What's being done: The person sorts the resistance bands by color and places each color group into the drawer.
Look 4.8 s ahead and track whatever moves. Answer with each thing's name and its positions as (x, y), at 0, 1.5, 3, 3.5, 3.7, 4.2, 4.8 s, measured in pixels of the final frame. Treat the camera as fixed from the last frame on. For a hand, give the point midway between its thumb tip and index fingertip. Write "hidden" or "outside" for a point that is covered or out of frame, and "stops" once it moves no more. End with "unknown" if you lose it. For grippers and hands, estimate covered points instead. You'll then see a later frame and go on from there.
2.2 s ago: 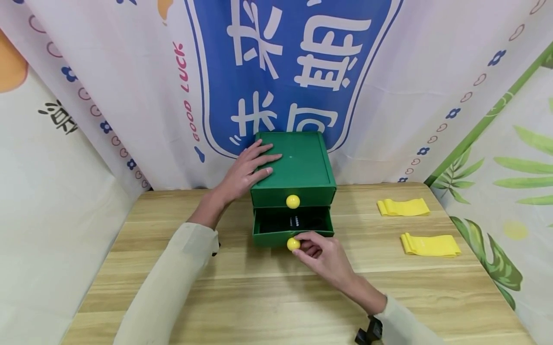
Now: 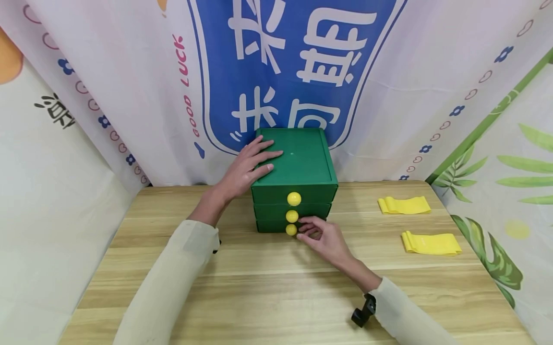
green drawer with yellow knob: (290, 226) (291, 233) (292, 251) stops
right hand: (290, 230) (283, 243) (288, 279) (302, 273) (314, 264) (346, 249) (378, 237)

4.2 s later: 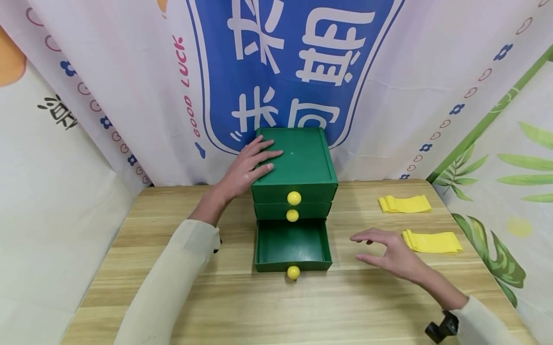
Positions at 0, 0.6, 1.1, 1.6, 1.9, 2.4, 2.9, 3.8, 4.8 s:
yellow resistance band: (433, 242) (433, 242) (433, 242) (419, 240) (418, 239) (418, 239) (420, 239) (393, 229) (346, 227)
right hand: (346, 248) (378, 236) (394, 237) (398, 240) (399, 239) (400, 234) (405, 224) (388, 213) (340, 211)

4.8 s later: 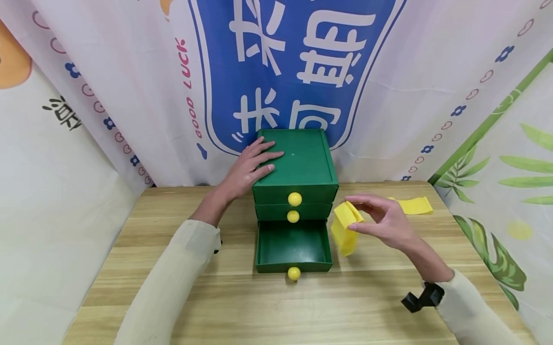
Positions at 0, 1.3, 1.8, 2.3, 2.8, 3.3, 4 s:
yellow resistance band: (347, 228) (315, 241) (296, 246) (290, 248) (289, 255) stops
right hand: (340, 212) (298, 232) (282, 242) (280, 245) (288, 247) (315, 239) (352, 223)

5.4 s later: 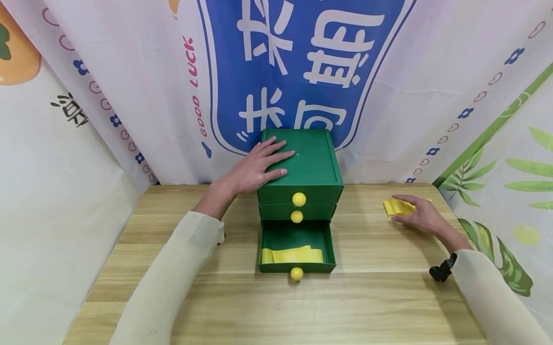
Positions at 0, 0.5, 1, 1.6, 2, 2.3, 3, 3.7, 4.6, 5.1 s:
yellow resistance band: (401, 207) (401, 207) (400, 207) (401, 208) (404, 210) (403, 210) (397, 208) (384, 213) (348, 227) (332, 232)
right hand: (384, 206) (382, 206) (380, 206) (385, 202) (391, 198) (393, 194) (393, 191) (378, 197) (343, 211) (327, 218)

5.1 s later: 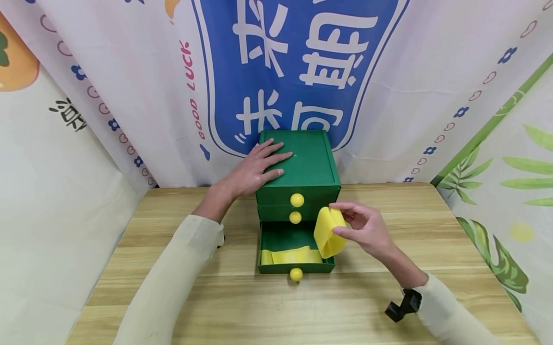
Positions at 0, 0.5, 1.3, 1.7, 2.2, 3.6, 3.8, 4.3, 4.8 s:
green drawer with yellow knob: (296, 251) (296, 251) (296, 251) (296, 251) (296, 251) (296, 248) (296, 247) (296, 243) (295, 237)
yellow resistance band: (329, 232) (317, 240) (297, 249) stops
right hand: (325, 218) (306, 232) (286, 247) (289, 256) (291, 274) (290, 271) (290, 269) (290, 258) (288, 247)

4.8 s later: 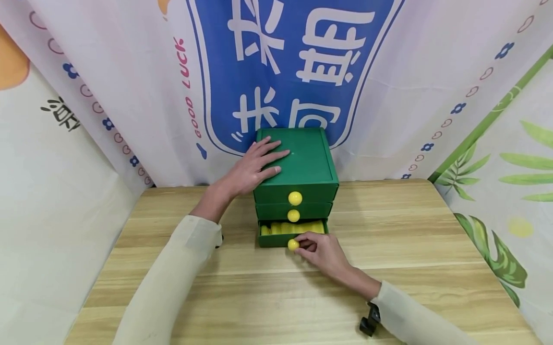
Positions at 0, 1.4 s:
right hand: (287, 246) (286, 231)

